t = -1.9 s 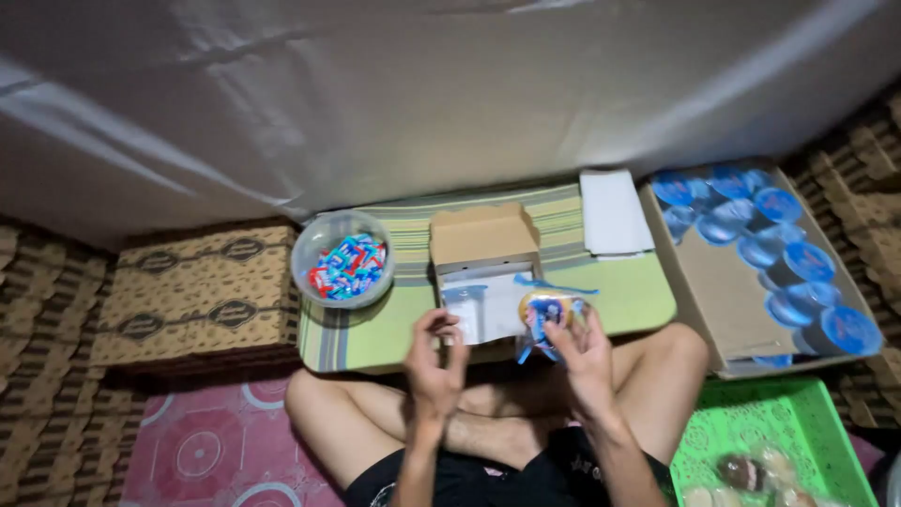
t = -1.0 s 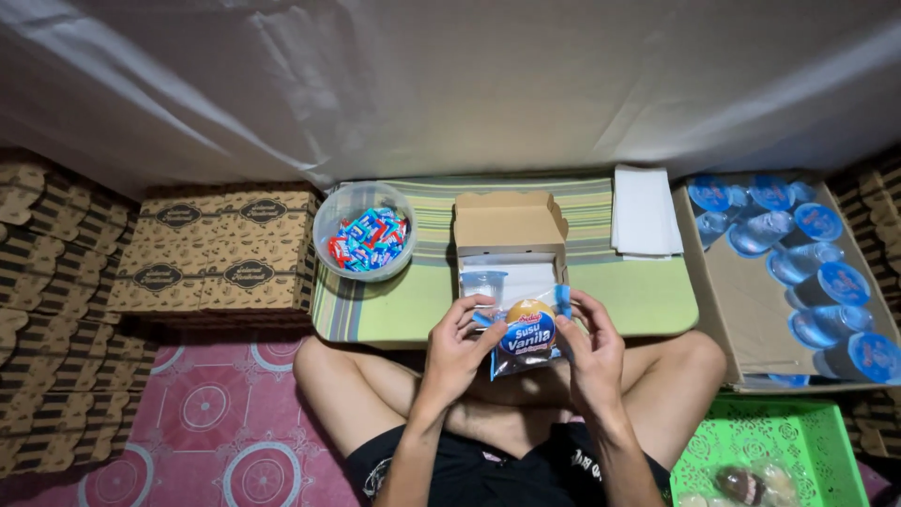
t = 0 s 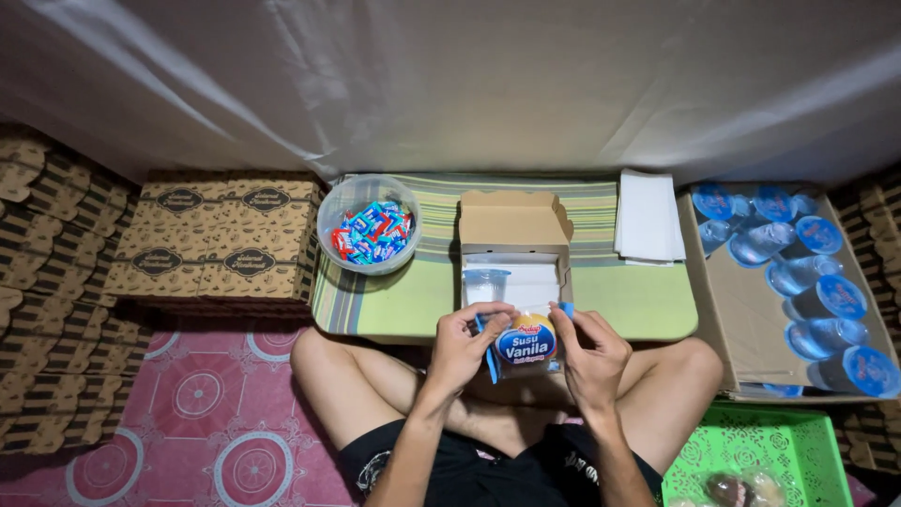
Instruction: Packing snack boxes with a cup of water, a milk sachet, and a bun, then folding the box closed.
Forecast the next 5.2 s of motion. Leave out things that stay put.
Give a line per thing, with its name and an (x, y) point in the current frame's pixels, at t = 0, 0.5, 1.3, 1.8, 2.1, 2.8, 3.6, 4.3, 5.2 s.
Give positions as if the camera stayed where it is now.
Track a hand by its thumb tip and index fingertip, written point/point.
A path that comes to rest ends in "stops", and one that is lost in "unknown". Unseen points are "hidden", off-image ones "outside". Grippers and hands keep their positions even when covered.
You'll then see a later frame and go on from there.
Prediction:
blue Susu Vanila snack packet: (525, 344) (526, 333) (526, 343) (536, 321) (546, 282) (531, 280) (533, 275) (532, 276) (534, 286)
left hand: (514, 316)/(516, 308) (520, 324)/(509, 296) (518, 310)/(520, 308) (518, 290)/(523, 278) (529, 253)/(530, 250) (514, 254)/(517, 253) (522, 294)/(523, 259) (522, 292)/(522, 264) (449, 286)/(445, 283)
right hand: (553, 310)/(549, 313) (553, 320)/(550, 308) (550, 315)/(552, 303) (570, 293)/(571, 284) (574, 264)/(573, 254) (557, 268)/(557, 248) (554, 294)/(558, 266) (557, 290)/(557, 277) (658, 325)/(663, 321)

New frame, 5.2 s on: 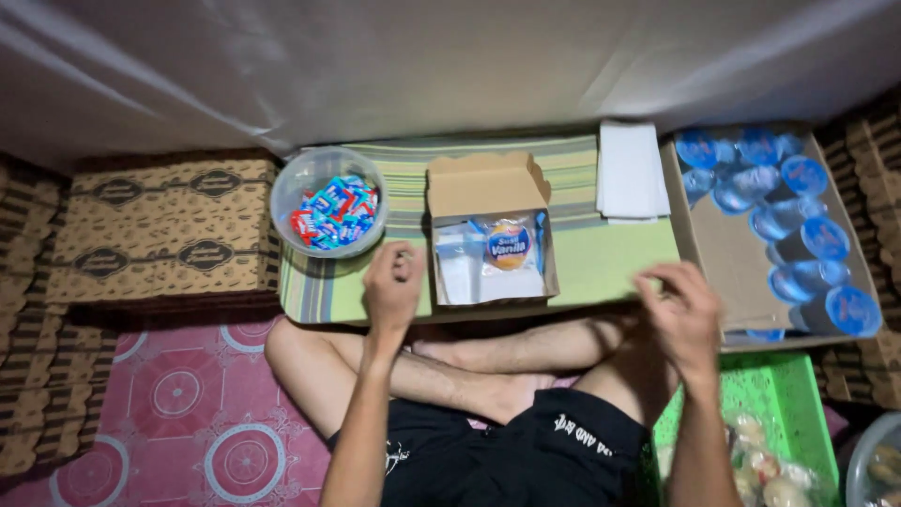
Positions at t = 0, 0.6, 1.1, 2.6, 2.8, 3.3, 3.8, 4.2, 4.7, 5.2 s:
pale round bun in clear wrap: hidden hidden hidden (558, 317) (519, 326) (502, 318) (504, 324) (505, 321) (503, 310) (510, 309)
left hand: (419, 258)/(414, 255) (422, 267)/(418, 271) (423, 270)/(417, 275) (494, 326)/(459, 313) (540, 357)/(526, 307) (491, 312)/(497, 287) (467, 294)/(492, 299) (471, 291)/(491, 304) (486, 331)/(474, 270) (498, 329)/(465, 271)
right hand: (636, 281)/(642, 277) (712, 444)/(752, 418) (743, 461)/(774, 419) (590, 290)/(575, 269) (552, 292)/(533, 279) (525, 310)/(524, 299) (541, 300)/(527, 299) (551, 288)/(529, 289) (525, 334)/(527, 317) (518, 338)/(525, 317)

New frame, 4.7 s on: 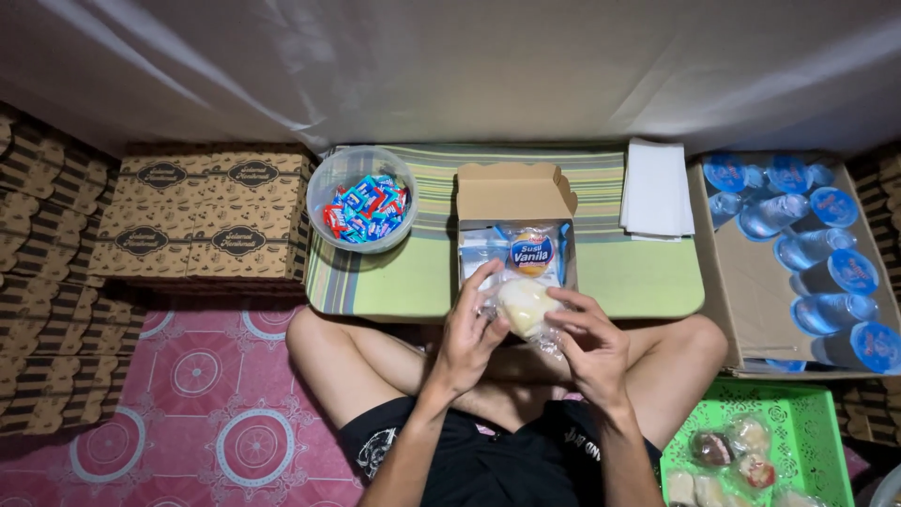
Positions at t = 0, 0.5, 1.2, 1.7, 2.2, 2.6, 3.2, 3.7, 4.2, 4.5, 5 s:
pale round bun in clear wrap: (525, 306) (533, 305) (541, 319) (547, 316) (538, 320) (534, 323) (523, 306) (547, 302) (547, 306) (546, 302) (548, 272)
left hand: (510, 322)/(499, 265) (520, 324)/(490, 265) (526, 329)/(512, 301) (506, 305)/(509, 306) (513, 303)/(508, 304) (504, 297)/(515, 300) (494, 286)/(503, 288) (518, 295)/(530, 275) (532, 332)/(530, 282) (531, 317)/(521, 283) (515, 301)/(515, 267)
right hand: (544, 332)/(548, 315) (537, 335)/(547, 314) (565, 299)/(556, 289) (585, 300)/(573, 299) (578, 302)/(570, 299) (575, 306)/(606, 289) (546, 319)/(545, 291) (573, 315)/(569, 290) (583, 314)/(559, 291) (559, 341)/(559, 296) (562, 300)/(559, 247)

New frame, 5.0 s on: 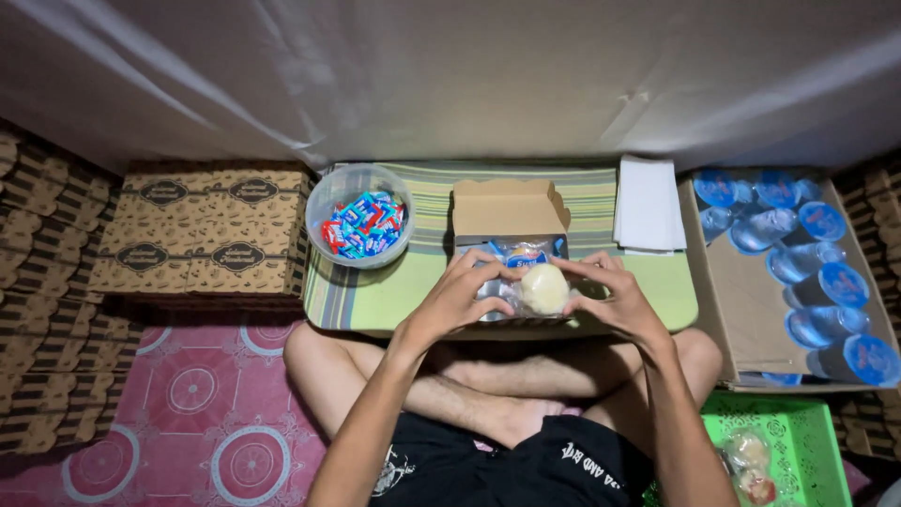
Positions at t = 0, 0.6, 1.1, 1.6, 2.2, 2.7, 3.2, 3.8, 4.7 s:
pale round bun in clear wrap: (543, 289) (531, 288) (527, 302) stops
small blue wrapped candy: hidden hidden hidden hidden hidden (404, 224) (499, 300) (504, 312) (502, 301)
left hand: (511, 317)/(511, 284) (506, 297)/(517, 264) (500, 312)/(521, 274) (481, 280)/(488, 258) (379, 219)/(372, 210) (393, 221)/(388, 211) (485, 306)/(478, 280) (504, 315)/(501, 304) (496, 308)/(498, 291)
right hand: (560, 316)/(557, 263) (561, 308)/(546, 267) (564, 317)/(551, 276) (580, 266)/(587, 246) (577, 275)/(575, 267) (601, 269)/(597, 263) (511, 307)/(513, 301) (514, 324)/(519, 315) (517, 307)/(524, 286)

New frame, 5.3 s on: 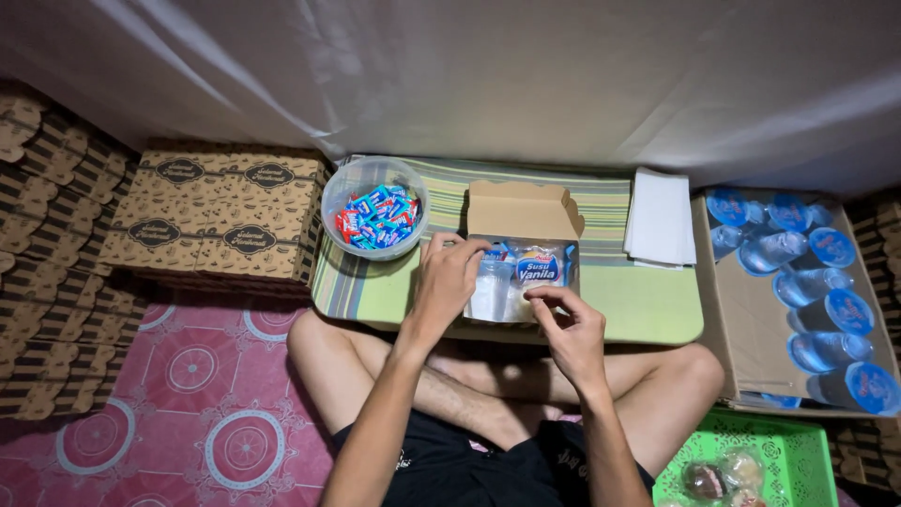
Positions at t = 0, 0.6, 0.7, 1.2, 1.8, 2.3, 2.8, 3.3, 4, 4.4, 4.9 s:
brown printed cardboard snack box: (522, 259) (522, 259) (522, 259) (528, 257) (527, 280) stops
left hand: (478, 255)/(490, 251) (464, 233)/(461, 215) (466, 229)/(465, 214) (467, 238)/(466, 219) (460, 263)/(469, 234) (469, 293)/(470, 244) (468, 327)/(469, 282) (470, 334)/(468, 290) (478, 325)/(474, 293) (528, 327)/(534, 311) (531, 324)/(534, 318)
right hand: (535, 301)/(528, 293) (586, 240)/(595, 220) (585, 233)/(586, 216) (585, 245)/(598, 218) (589, 271)/(594, 245) (575, 298)/(592, 258) (589, 322)/(600, 283) (578, 339)/(591, 294) (574, 335)/(584, 300) (530, 330)/(530, 312) (535, 322)/(530, 315)

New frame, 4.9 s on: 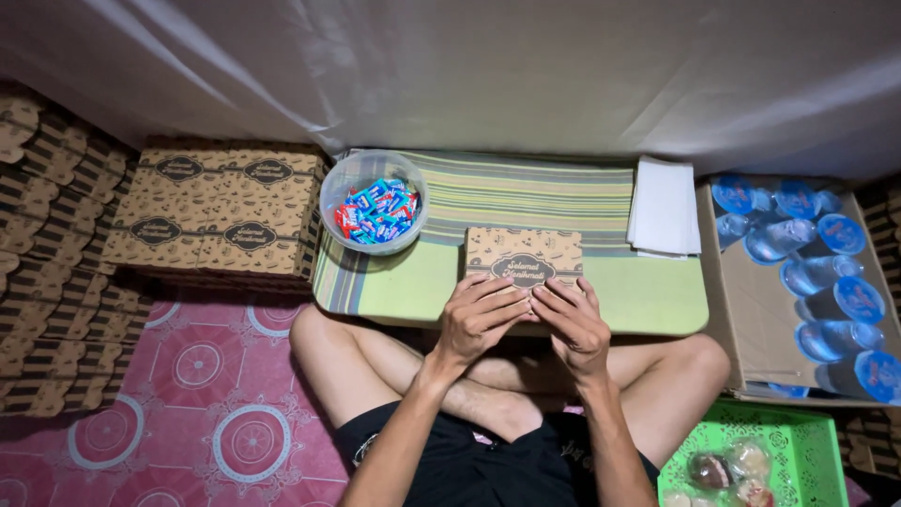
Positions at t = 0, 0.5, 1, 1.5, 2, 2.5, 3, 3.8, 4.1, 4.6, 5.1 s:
left hand: (530, 313)/(533, 307) (514, 315)/(515, 309) (484, 314)/(475, 302) (473, 257)/(467, 240) (477, 242)/(459, 230) (470, 231)/(467, 218) (523, 216)/(519, 229) (521, 220)/(521, 227) (521, 219)/(521, 226) (521, 218)/(523, 223) (477, 284)/(448, 254)
right hand: (534, 311)/(529, 304) (540, 316)/(539, 307) (565, 316)/(580, 298) (576, 268)/(572, 258) (577, 252)/(584, 242) (573, 240)/(575, 230) (537, 218)/(532, 221) (537, 227)/(534, 224) (539, 225)/(537, 224) (551, 219)/(546, 223) (603, 280)/(603, 260)

